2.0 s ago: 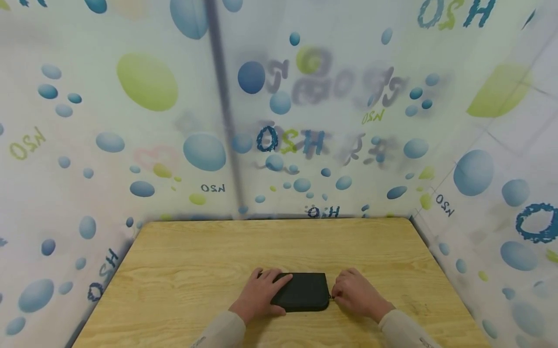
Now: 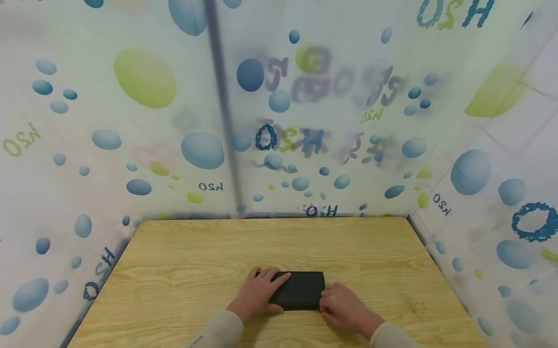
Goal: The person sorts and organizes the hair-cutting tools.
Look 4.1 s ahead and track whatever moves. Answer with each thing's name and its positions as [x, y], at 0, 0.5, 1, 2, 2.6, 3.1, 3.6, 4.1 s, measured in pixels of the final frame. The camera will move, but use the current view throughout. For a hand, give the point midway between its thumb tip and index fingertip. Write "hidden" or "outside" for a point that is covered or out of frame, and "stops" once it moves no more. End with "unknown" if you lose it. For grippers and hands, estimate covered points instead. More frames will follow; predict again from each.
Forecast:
black zippered tool case: [288, 291] [288, 291] [288, 291] [287, 290] [287, 288] [290, 277] stops
left hand: [284, 293] [284, 293] [277, 293] [264, 293] [265, 291] [270, 282] stops
right hand: [319, 315] [312, 317] [313, 315] [313, 313] [315, 307] [319, 295] [317, 300] [317, 300]

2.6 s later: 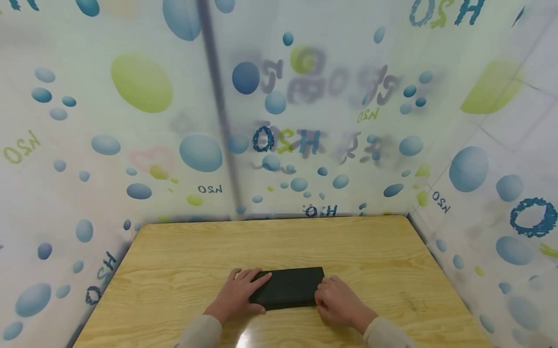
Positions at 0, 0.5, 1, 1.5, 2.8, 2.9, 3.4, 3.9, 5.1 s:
black zippered tool case: [287, 289] [290, 278] stops
right hand: [315, 307] [319, 296] [317, 300] [317, 300] [307, 300] [306, 300] [298, 302] [292, 303] [293, 301]

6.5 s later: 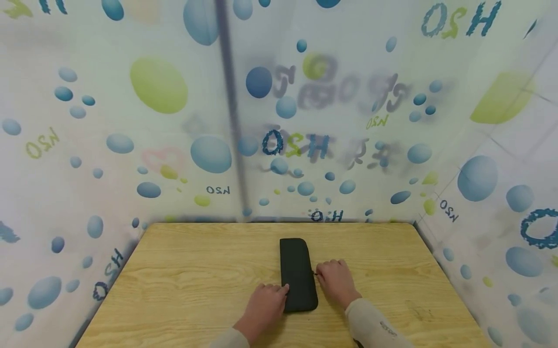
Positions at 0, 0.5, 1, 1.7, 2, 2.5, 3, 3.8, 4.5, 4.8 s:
left hand: [283, 294] [282, 280] [286, 285] unknown
right hand: [314, 276] [313, 276] [314, 277] [314, 277] [315, 279] [316, 281] [316, 285] [316, 290] stops

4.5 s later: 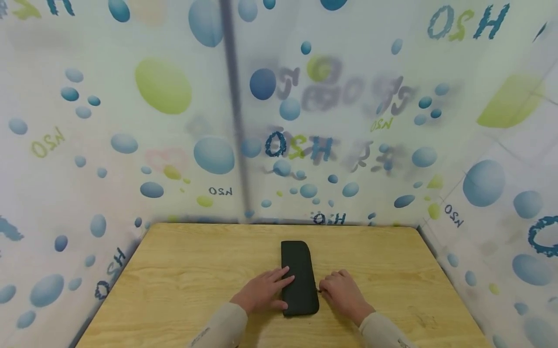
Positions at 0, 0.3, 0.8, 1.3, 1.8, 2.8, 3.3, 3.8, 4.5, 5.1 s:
right hand: [318, 293] [318, 294] [318, 297] [319, 301] [319, 303] [319, 306] [319, 310] [316, 314] [312, 318] [310, 321]

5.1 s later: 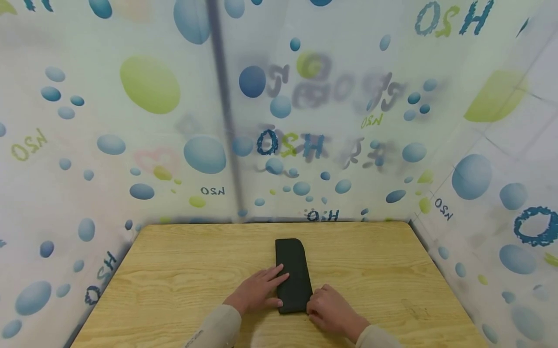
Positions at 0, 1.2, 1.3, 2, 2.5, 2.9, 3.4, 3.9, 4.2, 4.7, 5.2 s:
right hand: [305, 318] [299, 320] [299, 321] [292, 324] [285, 325] [282, 324] [282, 324] [284, 327] [296, 314] [330, 288] [348, 279]

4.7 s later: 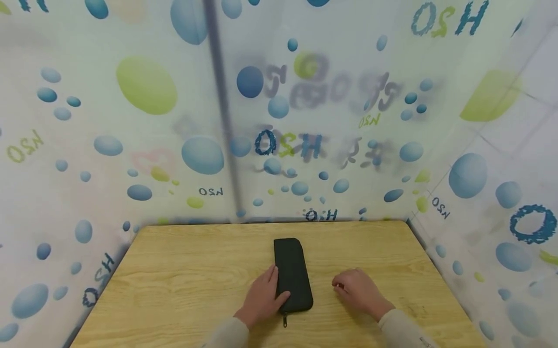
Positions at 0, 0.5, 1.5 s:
right hand: [329, 288] [347, 278] unknown

